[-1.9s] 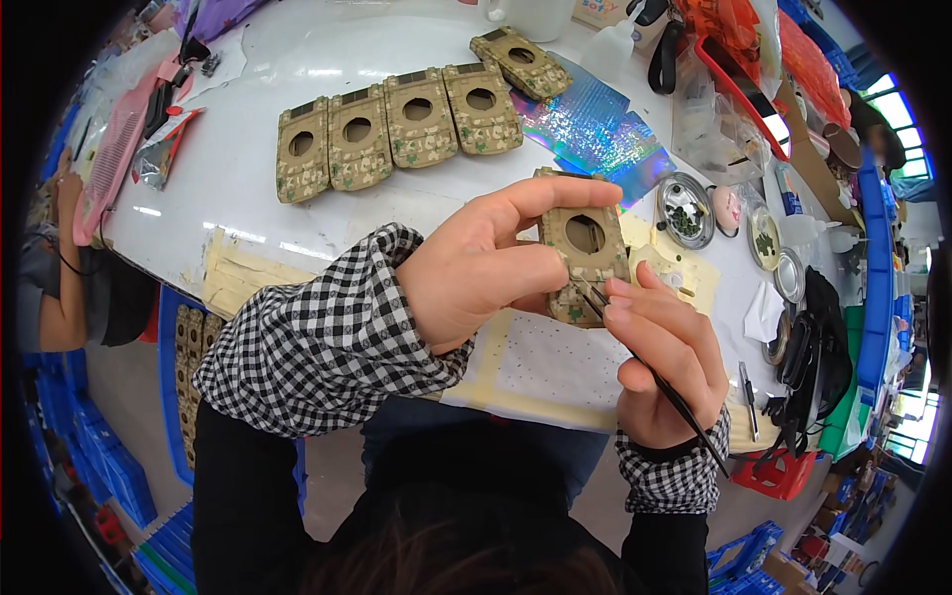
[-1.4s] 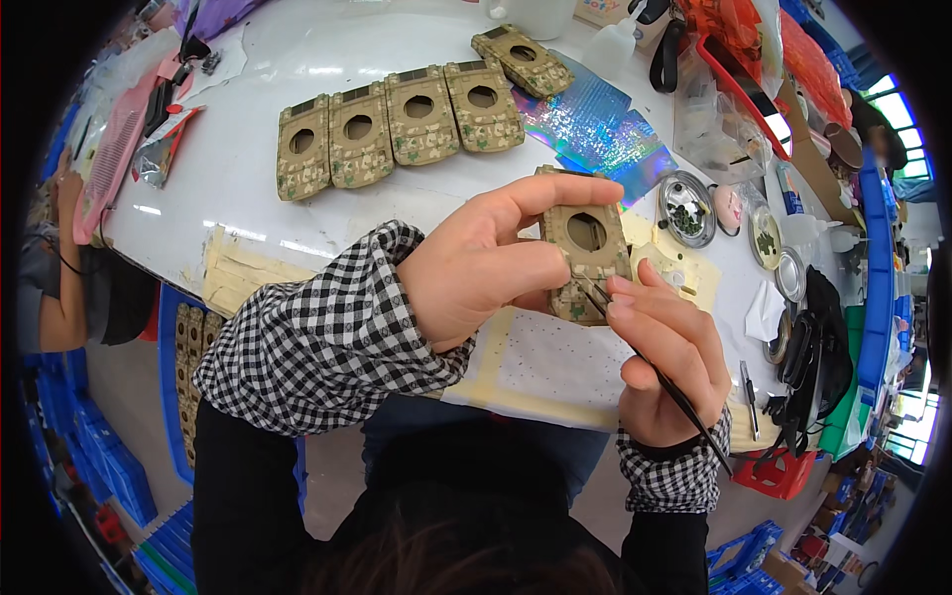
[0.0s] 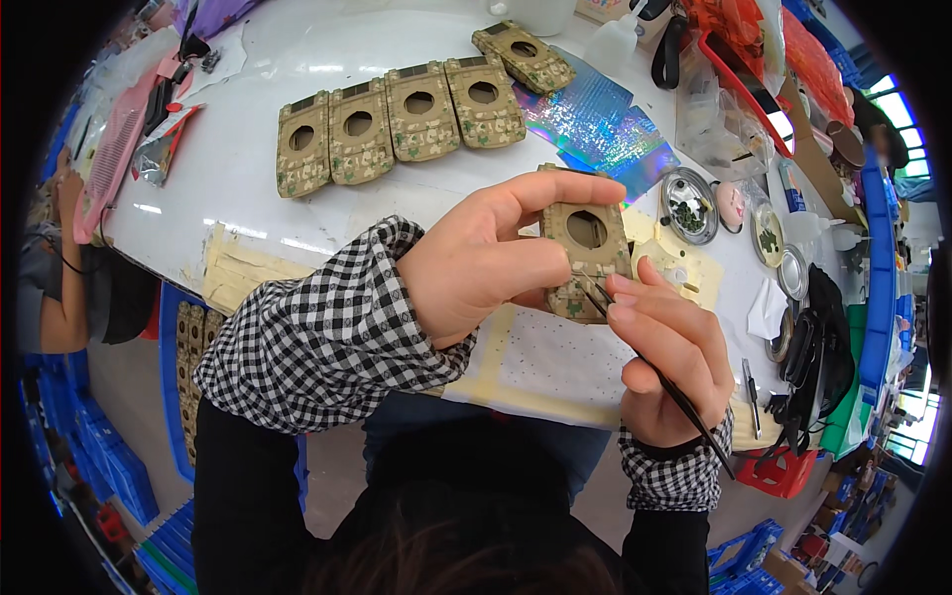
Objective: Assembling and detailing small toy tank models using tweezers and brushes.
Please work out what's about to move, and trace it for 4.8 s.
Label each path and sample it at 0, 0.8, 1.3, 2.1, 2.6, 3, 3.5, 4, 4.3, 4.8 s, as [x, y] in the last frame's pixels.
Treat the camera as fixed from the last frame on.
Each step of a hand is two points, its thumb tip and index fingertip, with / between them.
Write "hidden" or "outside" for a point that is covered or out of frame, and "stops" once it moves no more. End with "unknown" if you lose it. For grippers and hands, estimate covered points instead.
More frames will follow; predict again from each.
camouflage toy tank hull: [585, 245] [586, 246] [587, 245] [607, 237] [605, 239] [604, 241] [604, 235] [594, 226] [591, 230] [603, 258]
black tweezers: [668, 384] [666, 384] [664, 385] [721, 349] [707, 356] [723, 356] [742, 356] [725, 347] [716, 337] [730, 336]
left hand: [559, 272]/[616, 199] [559, 272]/[618, 199] [560, 271]/[616, 201] [589, 222]/[614, 172] unknown

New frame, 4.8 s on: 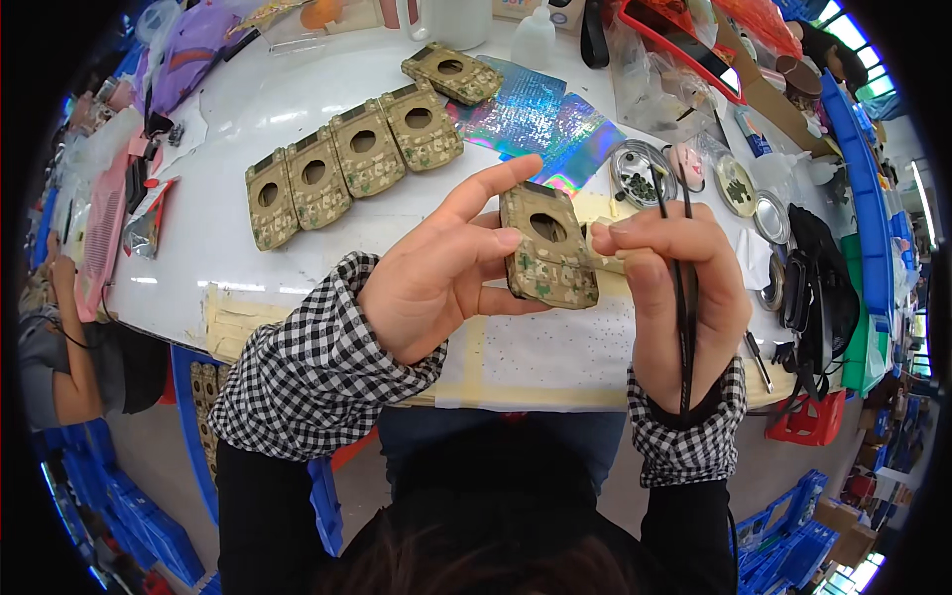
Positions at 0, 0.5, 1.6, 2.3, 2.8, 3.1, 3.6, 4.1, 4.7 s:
camouflage toy tank hull: [549, 245] [548, 247] [548, 249] [538, 241] [546, 254] [548, 256] [548, 257] [536, 243] [521, 236]
black tweezers: [684, 292] [670, 282] [664, 280] [689, 292] [673, 289] [666, 290] [667, 286] [691, 293] [710, 354]
small yellow-handled glue applicator: [619, 253] [606, 242] [598, 245] [654, 241] [611, 251] [603, 252] [607, 249] [655, 239] [617, 210]
left hand: [516, 231]/[535, 173] [516, 232]/[536, 172] [514, 235]/[534, 172] [495, 223]/[522, 173] [503, 231]/[538, 183] [507, 235]/[537, 183] [504, 234]/[538, 184] [493, 224]/[519, 172] [475, 213]/[505, 167]
right hand: [616, 257]/[625, 233] [609, 243]/[609, 230] [600, 247]/[606, 233] [664, 247]/[676, 240] [609, 257]/[617, 238] [600, 252]/[607, 238] [612, 249]/[616, 236] [662, 246]/[677, 235] [671, 342]/[676, 320]

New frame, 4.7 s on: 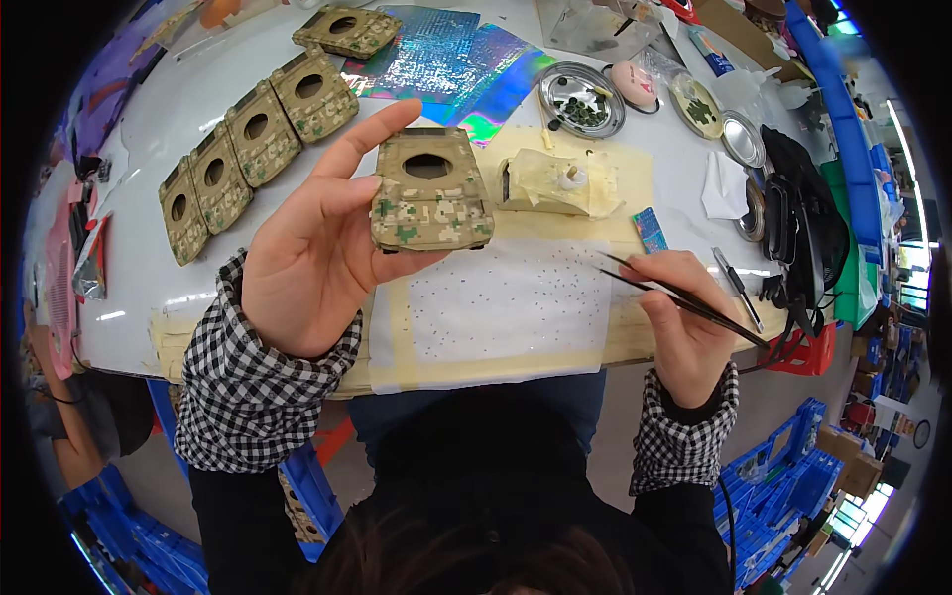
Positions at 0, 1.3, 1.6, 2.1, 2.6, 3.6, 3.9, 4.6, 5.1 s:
camouflage toy tank hull: [430, 189] hidden [433, 190] [434, 191] [434, 193] [456, 208] stops
black tweezers: [687, 300] [648, 308] [648, 308] [648, 309] [668, 302] [617, 215] [615, 214] [609, 214] [603, 215]
right hand: [637, 289]/[641, 263] [603, 286]/[598, 279] [603, 287]/[599, 278] [603, 287]/[598, 281] [626, 281]/[614, 272] [523, 224]/[498, 201] [519, 222]/[494, 199] unknown

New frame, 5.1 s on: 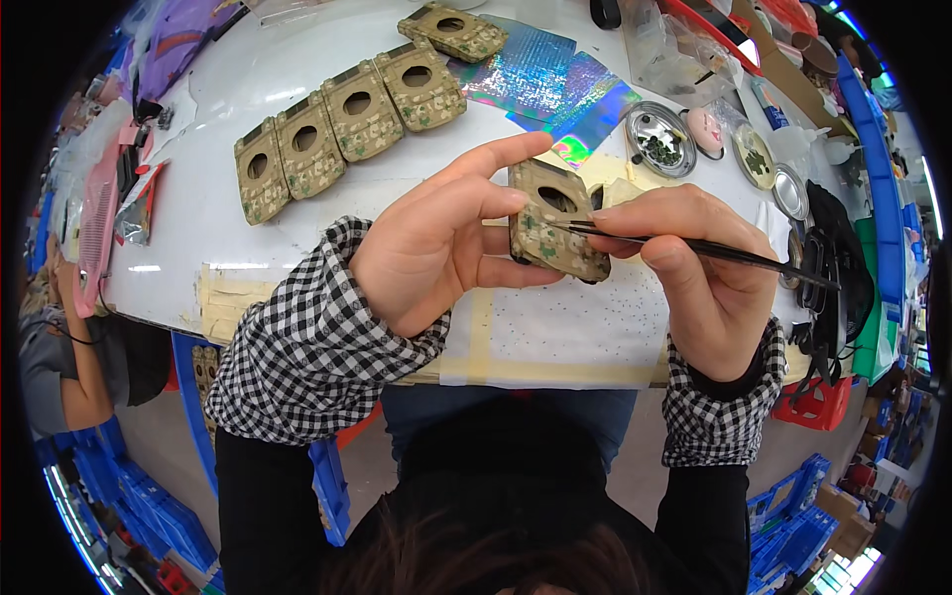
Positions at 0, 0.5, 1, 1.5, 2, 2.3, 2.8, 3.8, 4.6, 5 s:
black tweezers: [699, 247] [698, 245] [697, 246] [695, 247] [697, 247] [697, 248] [696, 247] [697, 264] [679, 285] [684, 296]
left hand: [510, 187]/[546, 149] [509, 189]/[545, 148] [509, 189]/[542, 147] [509, 188]/[542, 148] [508, 190]/[544, 149] [508, 191]/[544, 149] [508, 191]/[544, 149] [507, 191]/[543, 150] [509, 226]/[538, 158] [510, 236]/[538, 160]
right hand: [646, 243]/[613, 218] [649, 243]/[613, 218] [647, 244]/[611, 217] [643, 245]/[609, 220] [651, 249]/[613, 219] [647, 245]/[611, 221] [650, 246]/[610, 221] [636, 271]/[612, 228] [596, 296]/[597, 248] [598, 313]/[594, 255]

